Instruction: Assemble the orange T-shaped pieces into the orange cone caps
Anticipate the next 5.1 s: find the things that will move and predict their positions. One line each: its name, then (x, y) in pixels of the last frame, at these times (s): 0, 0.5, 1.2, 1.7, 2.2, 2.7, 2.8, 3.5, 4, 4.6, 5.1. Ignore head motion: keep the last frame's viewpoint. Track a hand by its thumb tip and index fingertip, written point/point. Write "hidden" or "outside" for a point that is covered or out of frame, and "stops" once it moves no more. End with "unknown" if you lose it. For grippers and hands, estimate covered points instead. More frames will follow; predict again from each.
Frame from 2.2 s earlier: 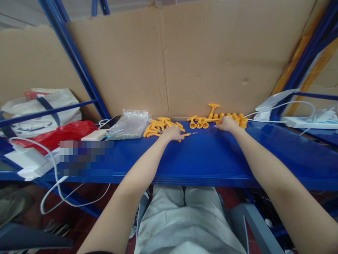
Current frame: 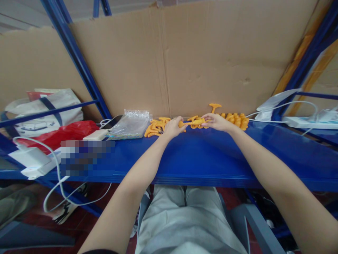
left hand: (185, 125)/(183, 122) (185, 125)/(182, 122) (185, 126)/(183, 123) (185, 125)/(183, 123) (185, 125)/(183, 122) (191, 127)/(185, 125) (192, 127)/(187, 126) (190, 126)/(184, 128) stops
right hand: (199, 124)/(199, 120) (198, 124)/(200, 121) (197, 121)/(200, 125) (198, 123)/(200, 125) (197, 118)/(202, 126) (200, 115)/(204, 120) (200, 115)/(206, 122) (195, 122)/(198, 122) (196, 121)/(198, 126) (196, 118)/(198, 125) (196, 118)/(197, 124)

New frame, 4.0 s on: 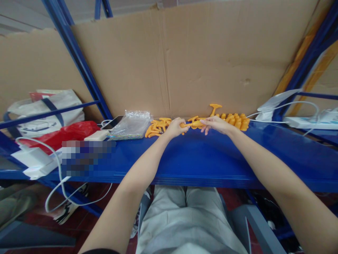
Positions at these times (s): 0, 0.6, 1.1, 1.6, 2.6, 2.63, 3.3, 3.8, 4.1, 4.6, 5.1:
orange T-handle corkscrew: (185, 126) (186, 126) (186, 126) (195, 112) hidden hidden (203, 120) (203, 120) (203, 120) hidden hidden
orange cone cap: (198, 123) (199, 124) (199, 124) (209, 113) hidden hidden (207, 125) (207, 125) (207, 125) hidden hidden
orange T-handle corkscrew: hidden hidden hidden (181, 127) (181, 130) (182, 131) (182, 130) (183, 133) (185, 133) (184, 127) (183, 125)
orange cone cap: hidden hidden hidden hidden hidden hidden (230, 124) (228, 123) (227, 125) (210, 125) (205, 124)
left hand: (188, 127)/(184, 128) (188, 128)/(184, 128) (189, 128)/(184, 129) (180, 132)/(183, 128) (182, 133)/(183, 131) (182, 133)/(183, 130) (177, 136)/(184, 135) (181, 134)/(185, 134) (183, 134)/(185, 134) (183, 128)/(185, 126) (182, 127)/(183, 124)
right hand: (196, 121)/(199, 127) (196, 119)/(198, 126) (197, 118)/(197, 124) (205, 111)/(208, 112) (192, 124)/(194, 124) (193, 124)/(194, 123) (228, 124)/(227, 120) (229, 121)/(228, 118) (223, 125)/(226, 122) (209, 129)/(208, 124) (203, 126)/(200, 122)

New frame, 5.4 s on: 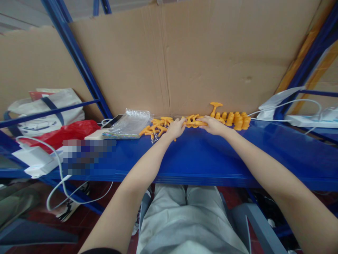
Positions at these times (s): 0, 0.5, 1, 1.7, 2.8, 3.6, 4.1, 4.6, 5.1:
right hand: (199, 126)/(194, 122) (199, 126)/(194, 123) (197, 127)/(193, 122) (199, 117)/(198, 123) (202, 119)/(202, 125) (199, 115)/(200, 126) (199, 122)/(199, 121) (203, 113)/(199, 124) (204, 123)/(202, 121)

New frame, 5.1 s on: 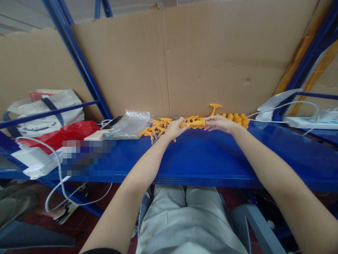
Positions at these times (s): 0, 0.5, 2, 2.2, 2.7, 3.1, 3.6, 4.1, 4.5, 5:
orange T-handle corkscrew: (185, 124) (185, 125) (206, 118) (206, 119) (207, 118) (207, 118) (207, 118) (207, 118) (207, 118) hidden
orange cone cap: (199, 123) (199, 123) (213, 126) (212, 126) (212, 125) (212, 126) (212, 126) (212, 126) (212, 126) hidden
orange T-handle corkscrew: hidden hidden hidden hidden (173, 139) (172, 137) (175, 139) (179, 135) (180, 135) (183, 128)
orange cone cap: hidden hidden hidden hidden hidden (228, 123) (226, 121) (221, 127) (216, 121) (206, 124)
left hand: (188, 125)/(185, 123) (188, 126)/(185, 124) (187, 125)/(187, 122) (187, 125)/(187, 123) (184, 127)/(185, 126) (170, 140)/(175, 133) (176, 141)/(175, 137) (179, 133)/(183, 130) (177, 137)/(181, 136) (179, 130)/(181, 128)
right hand: (203, 124)/(201, 122) (202, 122)/(202, 125) (210, 129)/(208, 120) (210, 128)/(209, 119) (209, 124)/(212, 117) (228, 122)/(228, 118) (224, 120)/(229, 115) (216, 126)/(219, 121) (216, 126)/(214, 120) (208, 126)/(203, 123)

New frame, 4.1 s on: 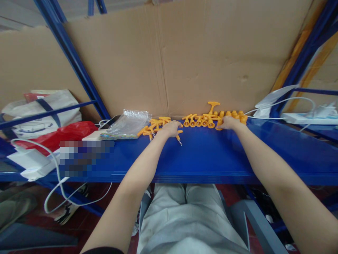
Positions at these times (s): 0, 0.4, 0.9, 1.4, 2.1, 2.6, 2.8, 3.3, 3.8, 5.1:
orange T-handle corkscrew: (177, 133) (179, 133) (181, 127) (182, 124) stops
orange cone cap: (220, 125) (214, 119) (205, 122) (198, 123) (196, 122) stops
left hand: (177, 132)/(181, 128) (175, 135)/(179, 135) (178, 128)/(180, 126) (181, 126)/(182, 123) (183, 124)/(181, 122) (184, 123)/(181, 122) stops
right hand: (214, 124)/(218, 118) (214, 123)/(212, 117) (207, 124)/(201, 121) (198, 125)/(193, 122) (197, 120)/(197, 122) (197, 124)/(197, 119) (196, 123)/(199, 122) (196, 119)/(201, 123) (197, 123)/(197, 120) (196, 119)/(195, 122)

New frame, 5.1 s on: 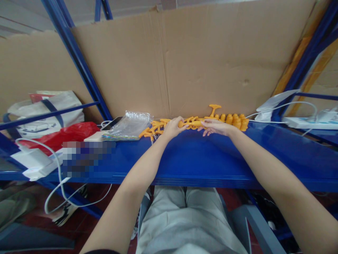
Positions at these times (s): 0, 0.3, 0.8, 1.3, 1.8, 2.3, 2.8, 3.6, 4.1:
orange T-handle corkscrew: (183, 124) (183, 124) (184, 124) (185, 124) (185, 124) (185, 124) (184, 124) (198, 108) (212, 111)
orange cone cap: (198, 123) (198, 122) (199, 122) (199, 123) (199, 123) (200, 124) (198, 123) (212, 110) (220, 116)
left hand: (187, 125)/(183, 123) (186, 125)/(183, 123) (187, 125)/(184, 122) (188, 125)/(184, 122) (188, 126)/(184, 122) (188, 126)/(185, 122) (186, 125)/(183, 122) (185, 123)/(184, 115) (184, 125)/(185, 118)
right hand: (197, 121)/(196, 125) (197, 117)/(198, 124) (198, 113)/(200, 126) (199, 115)/(201, 127) (200, 116)/(201, 127) (200, 116)/(202, 128) (198, 120)/(197, 123) (213, 107)/(212, 110) (217, 119)/(216, 113)

